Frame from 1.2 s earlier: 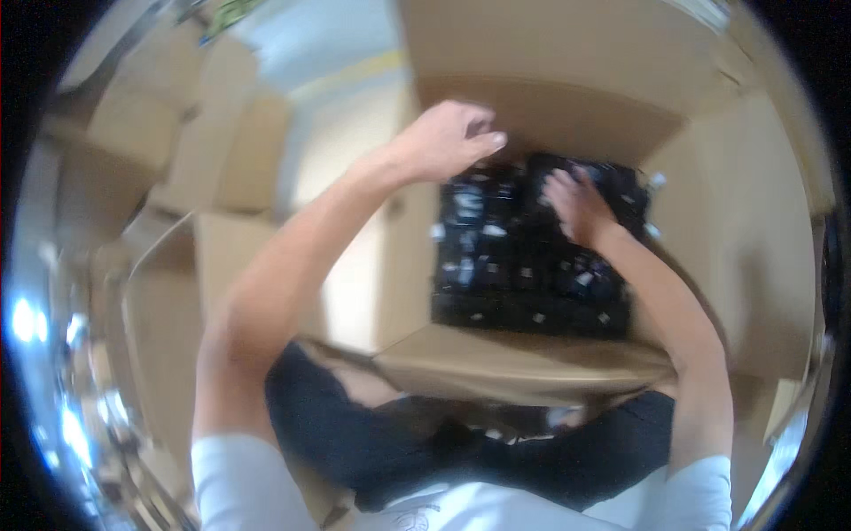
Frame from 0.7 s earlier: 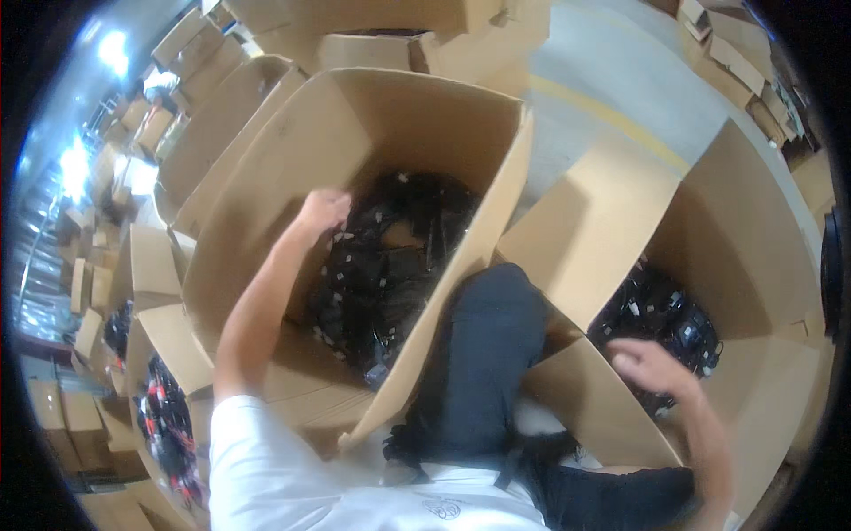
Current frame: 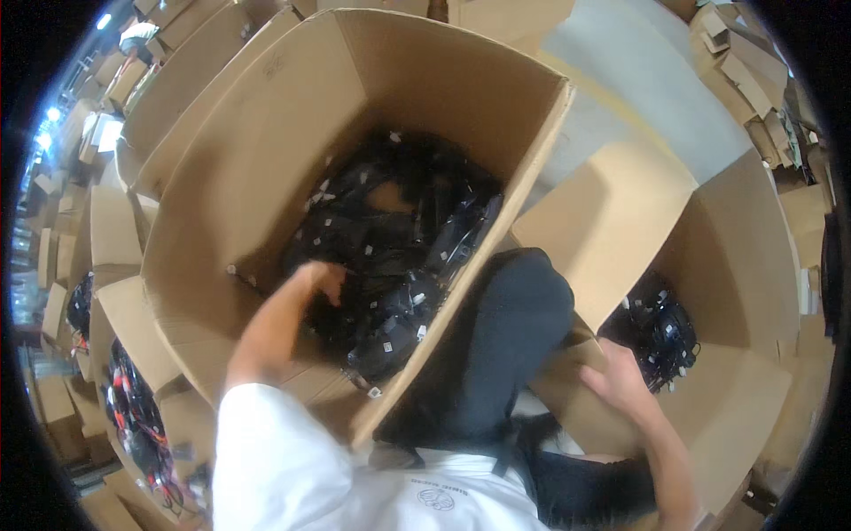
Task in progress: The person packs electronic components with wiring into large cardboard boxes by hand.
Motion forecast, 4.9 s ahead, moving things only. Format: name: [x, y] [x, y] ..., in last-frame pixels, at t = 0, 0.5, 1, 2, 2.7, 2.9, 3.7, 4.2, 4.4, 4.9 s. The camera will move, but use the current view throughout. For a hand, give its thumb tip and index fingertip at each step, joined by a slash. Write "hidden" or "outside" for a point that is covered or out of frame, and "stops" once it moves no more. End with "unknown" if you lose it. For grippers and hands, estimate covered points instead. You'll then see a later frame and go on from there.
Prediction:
black plastic-wrapped display unit with cable: hidden [502, 175] [736, 318] [783, 340] [761, 343] [738, 355] [723, 350] [656, 273] [627, 261] [632, 266]
black plastic-wrapped display unit with cable: hidden hidden [323, 304] [690, 78] [754, 317] hidden hidden hidden hidden hidden
left hand: [333, 307]/[335, 286] [430, 153]/[450, 111] [318, 284]/[328, 280] [682, 66]/[645, 38] [750, 340]/[746, 309] [747, 334]/[739, 311] [707, 369]/[703, 333] [673, 291]/[657, 279] [649, 284]/[630, 274] [637, 265]/[624, 264]
right hand: [580, 370]/[588, 353] [650, 321]/[653, 227] [760, 339]/[747, 313] [774, 374]/[785, 350] [737, 376]/[757, 359] [771, 373]/[760, 364] [773, 325]/[756, 312] [638, 325]/[635, 324] [623, 306]/[621, 303] [639, 311]/[649, 298]

